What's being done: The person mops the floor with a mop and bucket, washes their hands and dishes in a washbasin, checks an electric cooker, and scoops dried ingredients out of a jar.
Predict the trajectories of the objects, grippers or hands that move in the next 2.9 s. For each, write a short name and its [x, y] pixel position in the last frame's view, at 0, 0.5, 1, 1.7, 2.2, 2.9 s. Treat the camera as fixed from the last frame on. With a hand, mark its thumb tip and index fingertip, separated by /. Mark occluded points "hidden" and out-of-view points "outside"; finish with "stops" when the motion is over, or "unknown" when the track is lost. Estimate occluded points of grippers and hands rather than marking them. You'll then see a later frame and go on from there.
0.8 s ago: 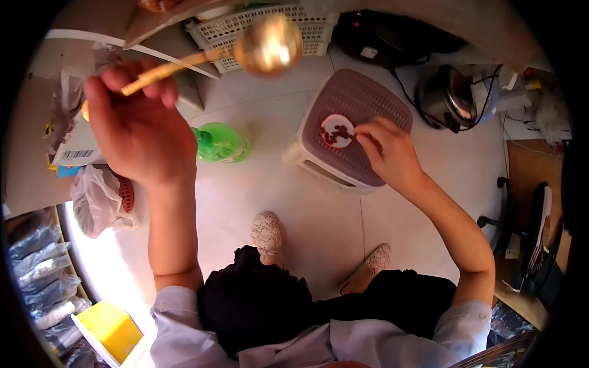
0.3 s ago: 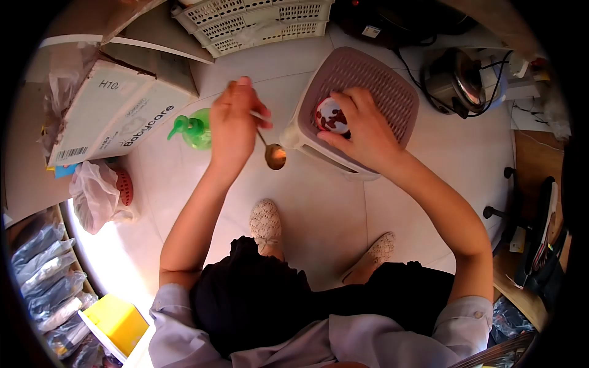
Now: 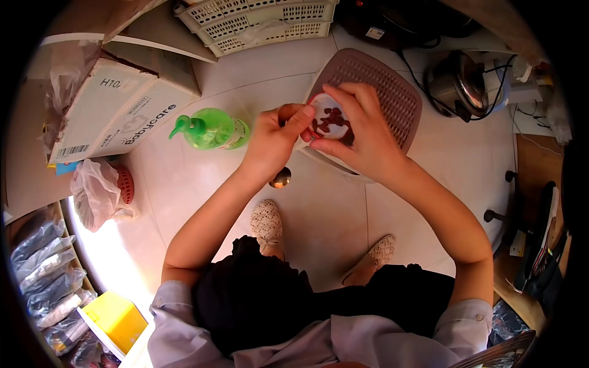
metal spoon with wooden handle: [280, 166] [278, 147] [254, 132] hidden hidden hidden
red jar lid with white inside: [328, 121] [346, 111] [304, 82] hidden hidden hidden
left hand: [311, 106]/[316, 118] [328, 138]/[337, 113] [285, 99]/[283, 94] unknown
right hand: [321, 143]/[332, 91] [350, 89]/[313, 84] [339, 93]/[324, 102] [358, 93]/[358, 136] [378, 87]/[380, 131] [367, 87]/[369, 131]

